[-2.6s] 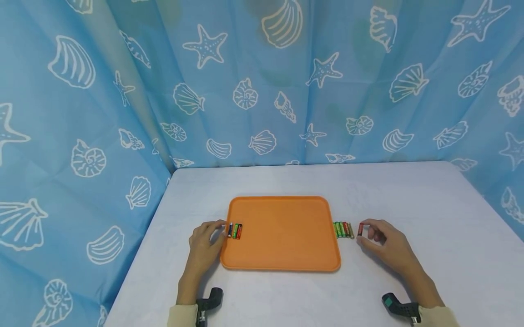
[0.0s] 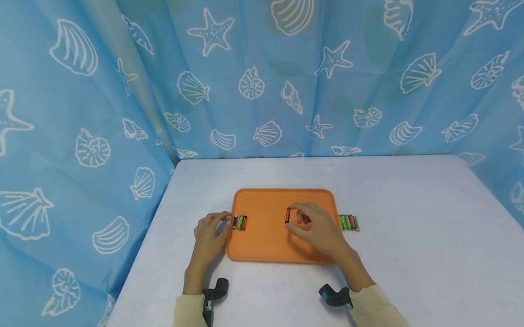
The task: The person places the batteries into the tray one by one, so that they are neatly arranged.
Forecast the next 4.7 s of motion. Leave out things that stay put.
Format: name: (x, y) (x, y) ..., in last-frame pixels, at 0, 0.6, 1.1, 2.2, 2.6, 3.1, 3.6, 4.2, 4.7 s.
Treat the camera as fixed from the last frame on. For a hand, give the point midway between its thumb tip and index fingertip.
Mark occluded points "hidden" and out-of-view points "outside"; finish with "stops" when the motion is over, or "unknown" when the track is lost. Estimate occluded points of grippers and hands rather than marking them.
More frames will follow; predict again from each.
red and black battery: (287, 216) (271, 219) (256, 219) (249, 222) stops
right hand: (290, 216) (274, 218) (260, 218) (253, 221) (258, 217) (284, 215) (324, 220) (357, 221) (352, 221)

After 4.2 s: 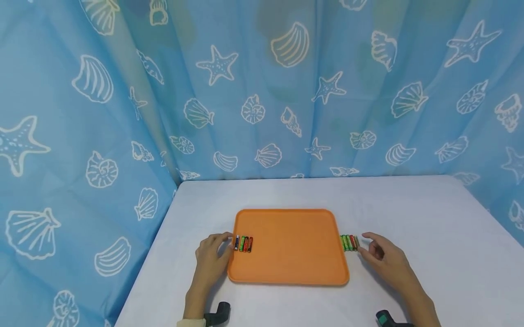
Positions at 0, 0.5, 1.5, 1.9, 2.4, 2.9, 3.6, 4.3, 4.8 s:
gold and black battery: (357, 243) (357, 243) (362, 248) (362, 250) (361, 251) (359, 251) (359, 242) (307, 237) (286, 235)
right hand: (358, 239) (353, 239) (358, 245) (358, 246) (360, 247) (358, 247) (356, 240) (308, 236) (287, 235)

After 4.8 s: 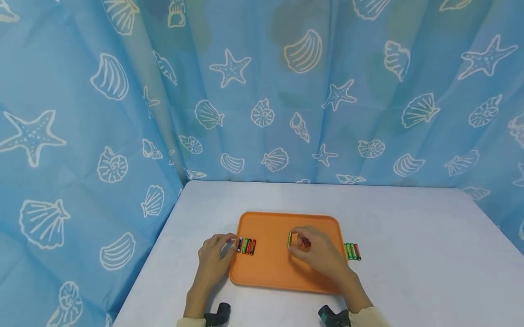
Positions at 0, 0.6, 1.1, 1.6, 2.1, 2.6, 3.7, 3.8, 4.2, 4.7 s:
gold and black battery: (290, 240) (271, 247) (261, 247) stops
right hand: (291, 239) (274, 247) (265, 247) (262, 244) (286, 247) (341, 242) (357, 248) (358, 249) (359, 251) (357, 243)

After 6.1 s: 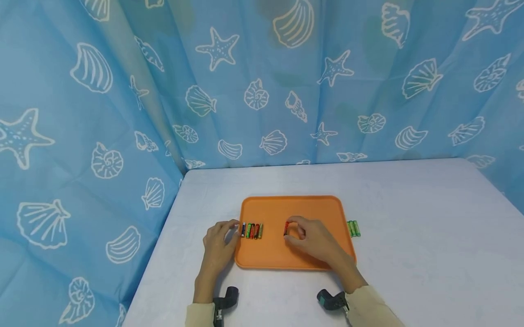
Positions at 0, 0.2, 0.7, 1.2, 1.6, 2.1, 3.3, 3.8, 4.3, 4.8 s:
red and black battery: (287, 229) (284, 229) (273, 230) (267, 230) stops
right hand: (289, 227) (286, 227) (276, 229) (271, 228) (268, 228) (273, 226) (345, 218) (351, 223) (353, 225) (355, 227)

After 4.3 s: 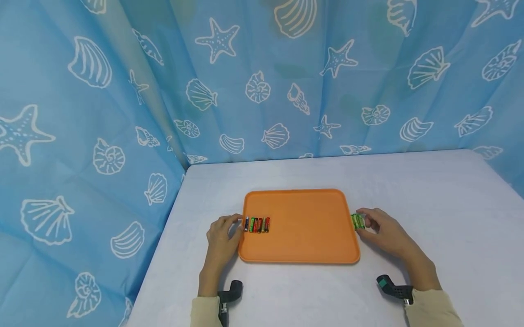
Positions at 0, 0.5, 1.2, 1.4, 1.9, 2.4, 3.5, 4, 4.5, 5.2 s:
green battery: (362, 222) (362, 222) (364, 224) (364, 224) (365, 227) (364, 227) (317, 218) (285, 221) (276, 222) (272, 223)
right hand: (357, 219) (358, 221) (361, 223) (362, 224) (361, 226) (362, 227) (318, 218) (286, 221) (278, 223) (273, 224)

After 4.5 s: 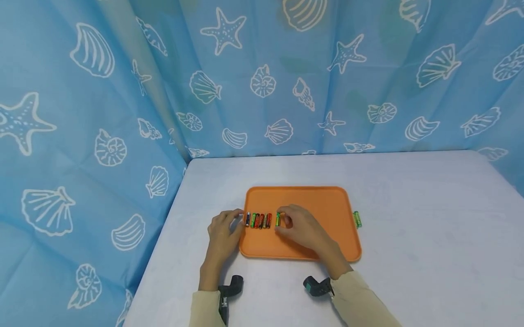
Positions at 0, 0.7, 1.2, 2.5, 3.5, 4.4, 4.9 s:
right hand: (280, 220) (275, 221) (288, 218) (361, 220) stops

